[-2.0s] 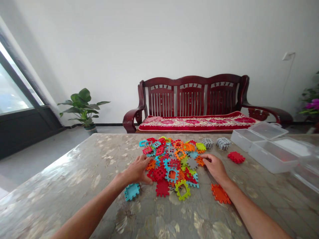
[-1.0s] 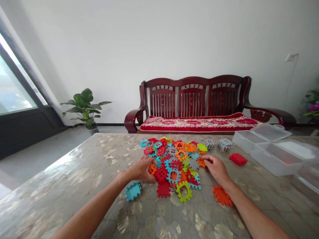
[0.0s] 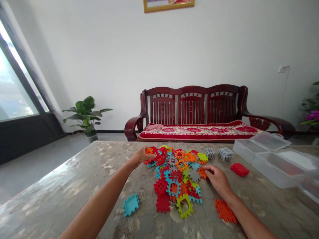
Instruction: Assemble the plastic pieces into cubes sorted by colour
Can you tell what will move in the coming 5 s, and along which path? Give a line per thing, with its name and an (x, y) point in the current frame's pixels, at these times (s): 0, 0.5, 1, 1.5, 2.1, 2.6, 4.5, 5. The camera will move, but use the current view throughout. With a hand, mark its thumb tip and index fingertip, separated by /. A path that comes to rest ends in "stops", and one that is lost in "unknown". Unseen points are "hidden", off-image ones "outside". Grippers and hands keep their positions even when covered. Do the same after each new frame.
solid light blue square tile: (131, 205) (131, 205) (139, 182) (154, 161) (154, 161) (154, 161) (154, 161) hidden
orange cut-out tile: (149, 151) (140, 160) (140, 160) (140, 160) (140, 160) (140, 160) (140, 160) hidden
lime green frame tile: (185, 206) (185, 206) (185, 206) (185, 206) (182, 204) (181, 202) (172, 192) (160, 160)
light blue frame tile: (173, 188) (173, 188) (173, 188) (173, 188) (173, 188) (172, 185) (169, 177) hidden
left hand: (156, 157)/(152, 152) (138, 199)/(141, 183) (136, 190)/(142, 180) (155, 164)/(154, 159) (163, 189)/(159, 174) unknown
right hand: (206, 171)/(202, 169) (206, 171)/(201, 169) (206, 170)/(202, 169) (205, 170)/(202, 167) (182, 205)/(175, 178) (182, 198)/(176, 178) (177, 182)/(175, 175) (199, 165)/(196, 162)

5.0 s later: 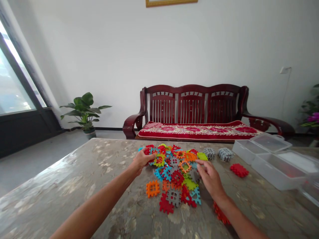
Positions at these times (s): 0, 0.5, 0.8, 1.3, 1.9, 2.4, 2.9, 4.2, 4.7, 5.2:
lime green frame tile: (159, 160) (160, 167) (160, 167) (160, 167) (150, 171) (143, 166) stops
solid red square tile: (166, 204) (166, 204) (166, 204) (166, 204) (166, 204) (166, 204) (162, 199) (149, 167) (144, 170) (144, 170)
orange window tile: (153, 189) (153, 189) (153, 189) (158, 196) (148, 186) (146, 182) (144, 179) stops
light blue window tile: (167, 173) (167, 173) (167, 173) (167, 173) (167, 173) (167, 173) (167, 173) (167, 173) (167, 182) (167, 202)
right hand: (198, 165)/(195, 162) (208, 165)/(205, 162) (206, 167)/(203, 164) (206, 169)/(202, 167) stops

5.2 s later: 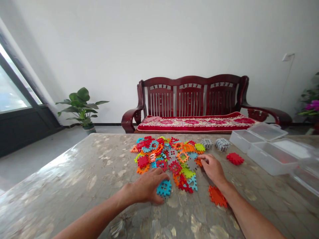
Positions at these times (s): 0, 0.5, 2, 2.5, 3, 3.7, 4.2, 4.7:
light blue window tile: (164, 189) (164, 169) (159, 159) stops
left hand: (161, 203)/(168, 182) (161, 178)/(164, 166) (129, 151)/(127, 146) (137, 149)/(135, 145) (137, 150)/(137, 146) stops
right hand: (202, 159)/(198, 158) (202, 160)/(198, 158) (210, 155)/(206, 151) (200, 153)/(198, 150) (203, 151)/(198, 149) (186, 145)/(183, 145) (190, 145)/(186, 145) (195, 153)/(191, 150)

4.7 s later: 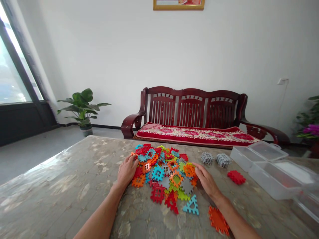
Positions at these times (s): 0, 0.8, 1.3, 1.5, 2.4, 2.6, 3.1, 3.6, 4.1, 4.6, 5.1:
solid orange square tile: (219, 220) (219, 220) (219, 220) (219, 220) (213, 202) (208, 179) (211, 173) stops
right hand: (196, 168)/(192, 164) (196, 168)/(192, 167) (197, 167)/(193, 166) (201, 166)/(197, 164) (217, 210)/(205, 194) (207, 183)/(202, 175) (215, 169)/(212, 164) (210, 173)/(209, 167) (232, 176)/(237, 165) (232, 173)/(238, 168) (223, 173)/(221, 165)

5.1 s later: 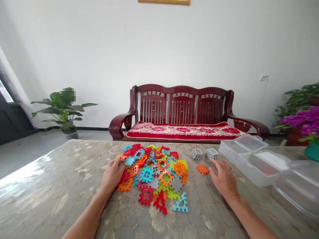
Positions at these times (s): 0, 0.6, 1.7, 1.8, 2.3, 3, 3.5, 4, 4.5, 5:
solid orange square tile: (202, 169) (197, 171) hidden hidden hidden (192, 173) stops
left hand: (123, 164)/(124, 162) (122, 164)/(124, 162) (123, 164)/(124, 161) (123, 164)/(124, 162) (123, 164)/(124, 161) (123, 164)/(125, 162) (122, 165)/(125, 162) (121, 167)/(126, 164) (115, 164)/(119, 161) (119, 165)/(120, 160)
right hand: (212, 167)/(210, 159) (197, 173)/(194, 167) (187, 163)/(184, 156) (187, 164)/(184, 155) (189, 162)/(186, 158) (191, 163)/(188, 158) (192, 164)/(189, 161) (192, 165)/(188, 162) (183, 158)/(179, 154) (175, 155)/(171, 154)

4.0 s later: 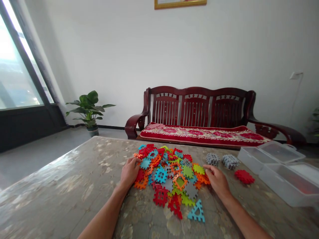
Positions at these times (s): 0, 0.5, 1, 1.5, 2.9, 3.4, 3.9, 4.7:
red toothed tile: (187, 158) (187, 158) (187, 155) (189, 159) (200, 156) (224, 174) (224, 174) (250, 168)
left hand: (137, 165)/(141, 162) (132, 161)/(135, 159) (135, 162)/(135, 158) (136, 163)/(138, 160) stops
right hand: (207, 170)/(203, 167) (198, 162)/(193, 158) (188, 158)/(184, 156) (194, 156)/(188, 154) (204, 157)/(199, 154) (228, 181)/(220, 171) (220, 178)/(218, 167) (244, 174)/(250, 162)

